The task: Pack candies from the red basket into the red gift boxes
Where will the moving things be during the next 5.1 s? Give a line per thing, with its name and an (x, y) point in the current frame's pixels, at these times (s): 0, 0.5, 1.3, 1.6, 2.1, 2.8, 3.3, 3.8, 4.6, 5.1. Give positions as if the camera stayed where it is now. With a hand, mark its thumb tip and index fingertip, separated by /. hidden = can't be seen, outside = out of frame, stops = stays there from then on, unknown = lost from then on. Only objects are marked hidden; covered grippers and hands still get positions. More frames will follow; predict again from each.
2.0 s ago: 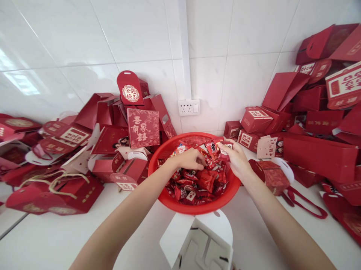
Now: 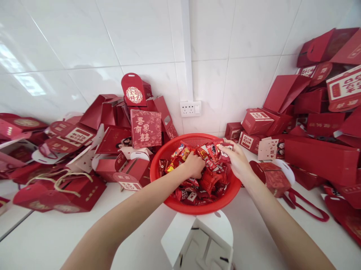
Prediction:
small orange-red candy with gold lettering: hidden hidden (203, 148) (203, 147) (204, 145) (186, 163) (194, 177) (196, 180) (194, 181) (191, 182)
red date snack packet with a large black character: (214, 151) (214, 151) (214, 150) (212, 151) (214, 149) (202, 175) (203, 194) (204, 197) (207, 202) (206, 202)
dark red candy with white label: (227, 150) (227, 149) (227, 150) (227, 150) (228, 149) (218, 164) (225, 178) (226, 180) (224, 181) (222, 182)
shiny red wrapped candy: hidden hidden hidden hidden hidden (204, 154) (209, 162) (209, 164) (206, 166) (204, 167)
left hand: (199, 174)/(199, 168) (199, 177)/(199, 170) (204, 151)/(200, 152) (206, 150)/(201, 150) (208, 151)/(201, 148) (188, 170)/(182, 161) (192, 180)/(187, 165) (190, 183)/(190, 173) (202, 191)/(190, 161) (201, 190)/(188, 171)
right hand: (217, 144)/(221, 143) (217, 144)/(221, 143) (218, 144)/(221, 143) (217, 145)/(221, 142) (219, 144)/(223, 142) (201, 162)/(207, 155) (204, 173)/(212, 164) (204, 176)/(212, 165) (203, 179)/(211, 170) (202, 181)/(208, 172)

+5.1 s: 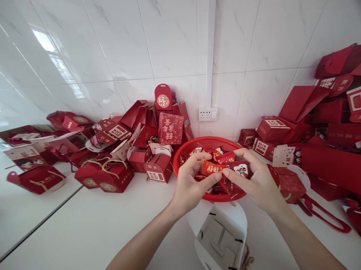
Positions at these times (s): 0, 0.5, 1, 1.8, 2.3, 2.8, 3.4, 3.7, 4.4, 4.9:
small orange-red candy with gold lettering: (214, 169) (213, 170) (215, 169) (215, 169) (218, 170) (220, 170) (217, 235) stops
red date snack packet with a large black character: (227, 184) (226, 182) (226, 181) (226, 182) (228, 181) (231, 180) (236, 175) (225, 181) (210, 179) (203, 174)
dark red candy with white label: (240, 170) (240, 170) (240, 170) (241, 172) (242, 168) (244, 166) (256, 169) (244, 174) (250, 174) (241, 193)
shiny red wrapped candy: (225, 157) (225, 159) (225, 158) (225, 159) (227, 157) (229, 155) (242, 156) (228, 164) (231, 168) (226, 257)
left hand: (224, 173)/(211, 161) (223, 171)/(221, 171) (219, 166)/(220, 169) (223, 171)/(220, 170) (217, 164)/(219, 163) (219, 171)/(219, 165) (218, 190)/(223, 183) (219, 180)/(221, 171) (209, 174)/(212, 175) (200, 167)/(201, 167)
right hand: (223, 168)/(228, 162) (224, 168)/(228, 163) (225, 169)/(229, 163) (227, 169)/(229, 163) (226, 166)/(232, 161) (227, 163)/(232, 159) (241, 162)/(246, 156) (228, 171)/(229, 165) (234, 166)/(236, 165) (228, 230)/(219, 249)

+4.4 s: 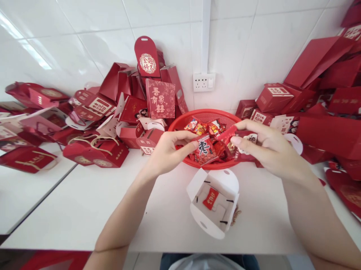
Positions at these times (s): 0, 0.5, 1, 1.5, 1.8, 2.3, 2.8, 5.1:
small red gift box with white interior and twine handle: (214, 202) (214, 202) (214, 202) (214, 202) (211, 208) (214, 204) hidden (214, 192)
red date snack packet with a large black character: (204, 149) (197, 146) (197, 146) (196, 148) (196, 150) (196, 153) stops
dark red candy with white label: (248, 141) (236, 160) (226, 177) (208, 188) stops
shiny red wrapped candy: (227, 135) (218, 215) stops
left hand: (203, 145)/(206, 145) (193, 138)/(194, 138) (195, 138)/(196, 139) (192, 139)/(193, 140) (193, 141)/(194, 141) (194, 143)/(196, 143) stops
right hand: (231, 135)/(233, 134) (221, 193)/(211, 207) (218, 167)/(211, 175) (213, 177)/(209, 183) (216, 209)/(219, 217) (206, 228)/(218, 232) unknown

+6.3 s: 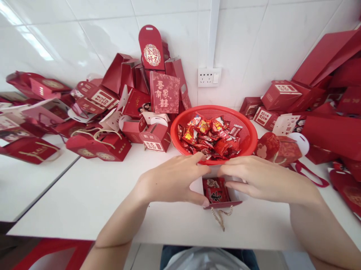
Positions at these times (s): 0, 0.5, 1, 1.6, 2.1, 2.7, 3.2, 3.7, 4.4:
small red gift box with white interior and twine handle: (219, 189) (220, 189) (220, 191) (218, 197) (219, 198) (217, 202) (213, 206) (214, 207) (214, 216)
left hand: (207, 201)/(215, 176) (205, 189)/(207, 177) (208, 194)/(214, 188) (204, 215)/(212, 202) (211, 196)/(204, 188) (215, 199)/(217, 186) (214, 194)/(214, 190) (210, 193)/(213, 188) (206, 190)/(211, 186)
right hand: (228, 180)/(226, 185) (244, 180)/(254, 179) (239, 180)/(246, 182) (239, 206)/(242, 187) unknown

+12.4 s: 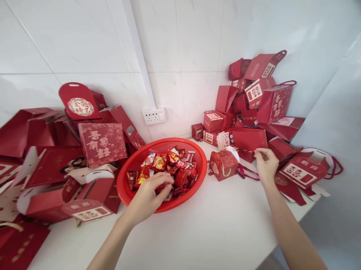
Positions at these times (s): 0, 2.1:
large red gift box with cream double-happiness panel: (301, 172) (280, 190)
right hand: (255, 151)/(255, 150) (291, 172)/(288, 162)

